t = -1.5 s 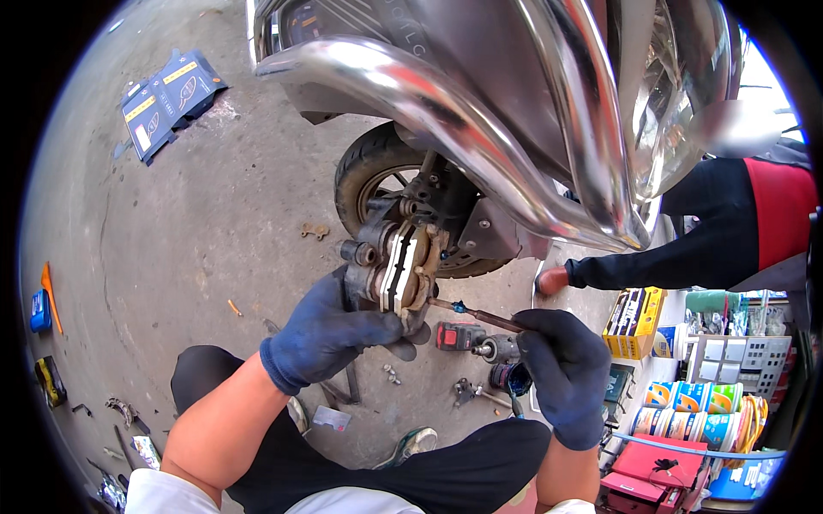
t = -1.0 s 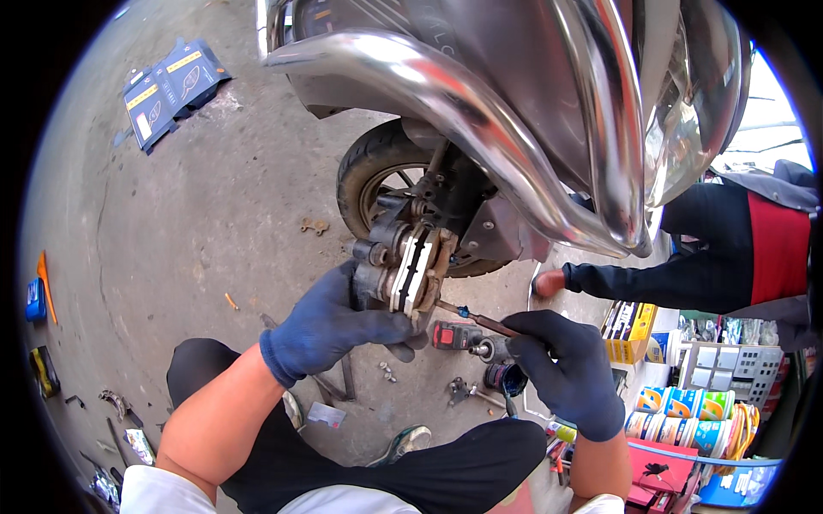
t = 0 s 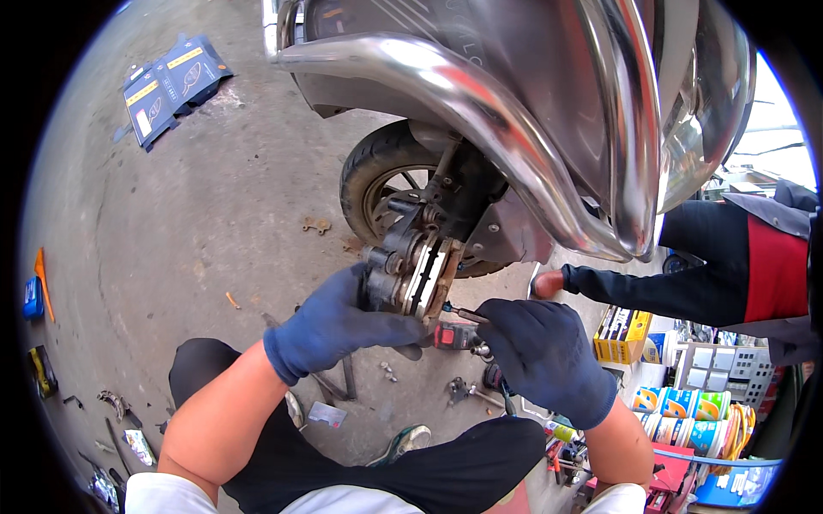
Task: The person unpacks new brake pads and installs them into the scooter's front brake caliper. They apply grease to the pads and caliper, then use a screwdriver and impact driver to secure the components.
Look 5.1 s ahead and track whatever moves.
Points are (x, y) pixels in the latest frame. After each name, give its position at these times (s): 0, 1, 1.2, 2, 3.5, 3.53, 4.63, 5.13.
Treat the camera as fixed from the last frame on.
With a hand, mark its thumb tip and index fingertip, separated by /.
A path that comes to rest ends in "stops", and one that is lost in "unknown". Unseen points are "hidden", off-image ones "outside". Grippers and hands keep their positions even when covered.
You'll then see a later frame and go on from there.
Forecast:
brake caliper with pads: (417, 274) (412, 280) (413, 282) (415, 278) (403, 275) (402, 275) (387, 270) (392, 268)
metal screwdriver bit: (476, 317) (449, 318) (453, 317) (454, 318) (444, 318) (440, 316) (416, 310) (420, 300)
left hand: (421, 322)/(424, 288) (417, 269)/(424, 277) (421, 278)/(430, 277) (427, 288)/(428, 273) (410, 281)/(411, 264) (409, 280)/(410, 263) (394, 281)/(391, 273) (397, 282)/(394, 276)
right hand: (493, 342)/(492, 330) (466, 338)/(469, 321) (470, 329)/(461, 334) (457, 318)/(461, 303) (444, 315)/(446, 308) (445, 315)/(445, 310) (433, 309)/(427, 305) (435, 311)/(431, 298)

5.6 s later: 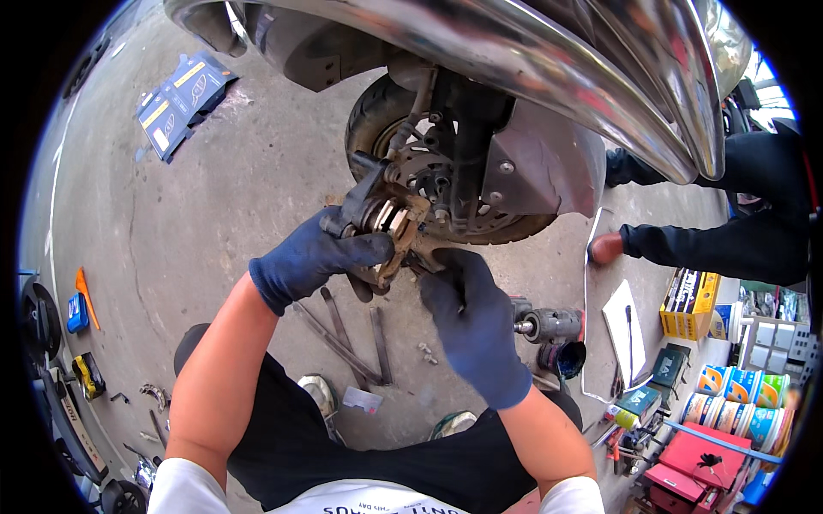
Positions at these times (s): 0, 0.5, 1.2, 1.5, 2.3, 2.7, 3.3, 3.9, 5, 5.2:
brake caliper with pads: (386, 231) (365, 231) (375, 231) (378, 232) (378, 230) (385, 232) (380, 230) (381, 227) (378, 226) (386, 225)
metal screwdriver bit: (424, 266) (396, 273) (408, 266) (438, 239) (425, 241) (430, 239) (431, 239) (430, 237) (449, 340) (450, 346)
left hand: (387, 246)/(393, 229) (346, 187)/(362, 179) (362, 205)/(378, 184) (353, 191)/(381, 186) (374, 222)/(381, 183) (366, 196)/(388, 187) (365, 190)/(388, 188) (370, 200)/(384, 180) (367, 204)/(379, 180) (379, 202)/(389, 183)
right hand: (436, 268)/(429, 271) (409, 287)/(413, 270) (433, 272)/(432, 272) (463, 257)/(464, 245) (448, 249)/(447, 243) (460, 237)/(456, 228) (455, 243)/(450, 230) (447, 250)/(437, 245) (439, 333)/(440, 327) (453, 347)/(453, 340)

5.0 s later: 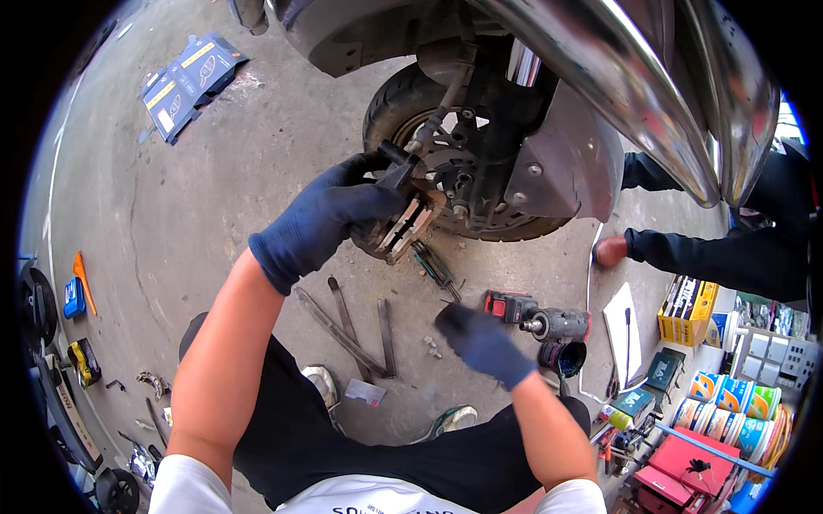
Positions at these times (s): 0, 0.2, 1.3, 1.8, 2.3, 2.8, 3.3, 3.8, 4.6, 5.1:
brake caliper with pads: (403, 220) (411, 219) (409, 217) (409, 222) (411, 222) (415, 223) (423, 238) (414, 234) (390, 229) (384, 224)
metal screwdriver bit: (459, 335) (458, 340) (479, 339) stops
teal folding hex key set: (433, 265) (433, 265) (431, 288) (446, 320) (490, 326) (521, 295) (627, 291) (615, 254) (581, 260) (492, 289)
left hand: (395, 197)/(403, 172) (407, 196)/(414, 176) (422, 176)/(426, 171) (419, 179)/(430, 179) (421, 172)/(424, 179) (421, 177)/(431, 177) (427, 213)/(444, 180) (399, 169)/(435, 175) (381, 154)/(412, 160) (387, 171)/(407, 171)
right hand: (451, 328)/(452, 322) (460, 341)/(460, 334) (462, 293)/(467, 284) (458, 307)/(441, 309) (507, 285)/(502, 289) (519, 267)/(510, 262) (543, 261)/(541, 243) (530, 239)/(529, 225) (477, 259)/(516, 229) (456, 253)/(470, 234)

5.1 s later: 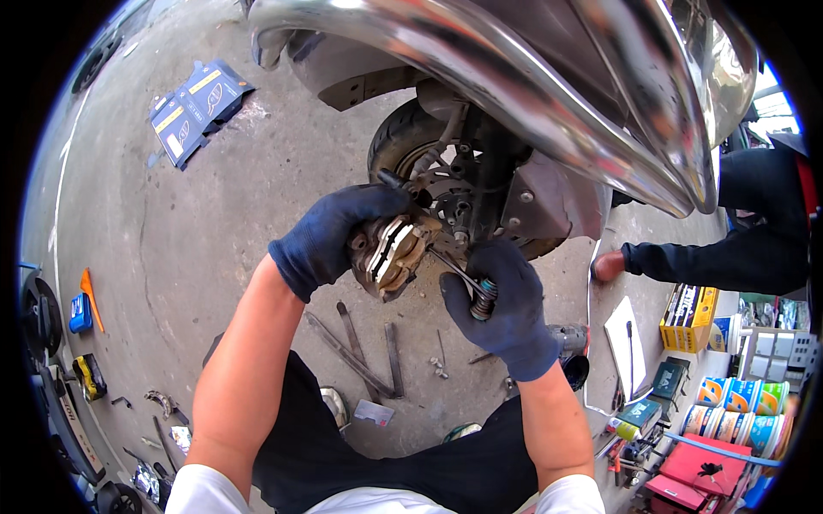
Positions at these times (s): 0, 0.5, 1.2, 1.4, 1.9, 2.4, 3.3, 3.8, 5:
brake caliper with pads: (392, 252) (409, 246) (395, 244) (397, 245) (413, 251) stops
teal folding hex key set: (484, 296) (453, 332) (472, 285) (473, 305) (489, 286) (477, 311) (499, 323) (478, 327) (463, 338)
left hand: (395, 204)/(412, 203) (419, 207)/(423, 202) (416, 201)/(417, 201) (412, 207)/(416, 201) (419, 194)/(433, 200) (433, 187)/(431, 204) (413, 224)/(423, 164) (420, 175)/(425, 190) (416, 176)/(412, 192)
right hand: (458, 277)/(470, 259) (455, 283)/(447, 277) (475, 293)/(490, 271) (483, 288)/(477, 282) (465, 294)/(487, 271) (459, 292)/(474, 290) (470, 324)/(478, 317) (465, 318)/(477, 312) (472, 352)/(461, 337)

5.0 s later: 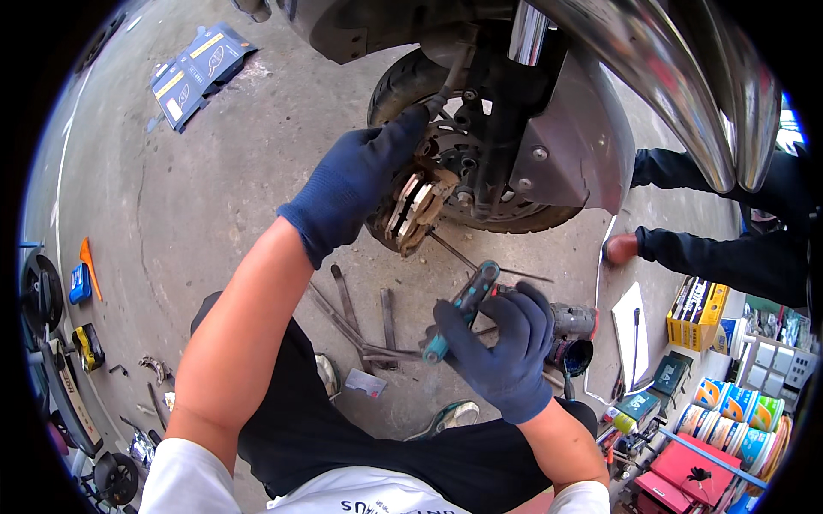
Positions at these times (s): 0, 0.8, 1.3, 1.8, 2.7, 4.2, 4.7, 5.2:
brake caliper with pads: (411, 208) (416, 209) (417, 202) (405, 197) (424, 211) (426, 198) (434, 194) (434, 192)
teal folding hex key set: (462, 310) (477, 304) (473, 295) (434, 369) (460, 319) stops
metal caliper mounting bracket: (518, 367) (518, 367) (518, 367) (518, 367) (506, 366) (469, 173) stops
left hand: (413, 125)/(411, 146) (421, 117)/(422, 154) (424, 124)/(423, 145) (391, 160)/(407, 120) (405, 113)/(449, 137) (414, 110)/(448, 151) (420, 123)/(444, 145) (420, 122)/(442, 152)
right hand: (469, 326)/(456, 308) (444, 304)/(476, 270) (447, 296)/(464, 270) (431, 380)/(441, 363) (506, 367)/(518, 361) (466, 194)/(491, 187) (465, 194)/(489, 185) (465, 192)/(487, 181)

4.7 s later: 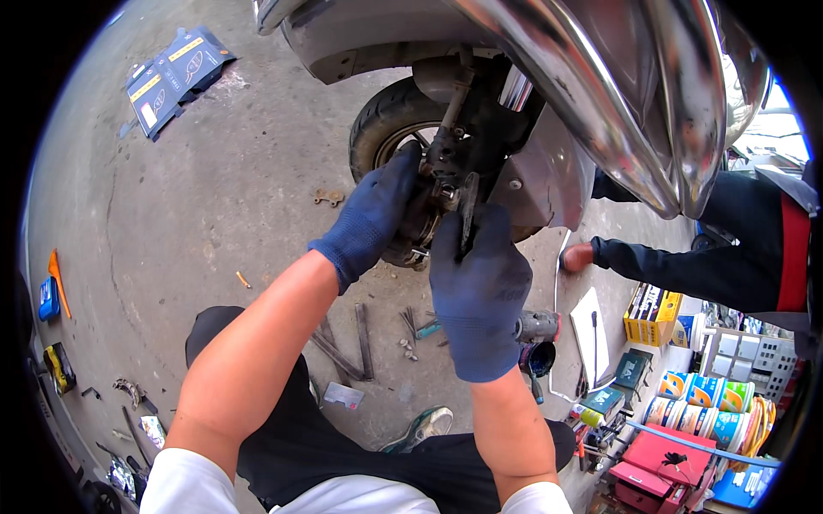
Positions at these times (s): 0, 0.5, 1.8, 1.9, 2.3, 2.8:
brake caliper with pads: (418, 216) (418, 215) (381, 180) (383, 172) (369, 147) (336, 139)
metal caliper mounting bracket: (468, 206) (465, 205) (378, 221) (378, 209) hidden hidden
left hand: (411, 152)/(426, 171) (411, 151)/(424, 177) (391, 183)/(391, 152) (387, 184)/(389, 143) (376, 161)/(362, 114) (355, 146)/(340, 118)
right hand: (455, 219)/(475, 211) (455, 217)/(474, 208) (335, 216)/(358, 196) (343, 199)/(359, 182) (338, 168)/(337, 152) (310, 164)/(313, 144)

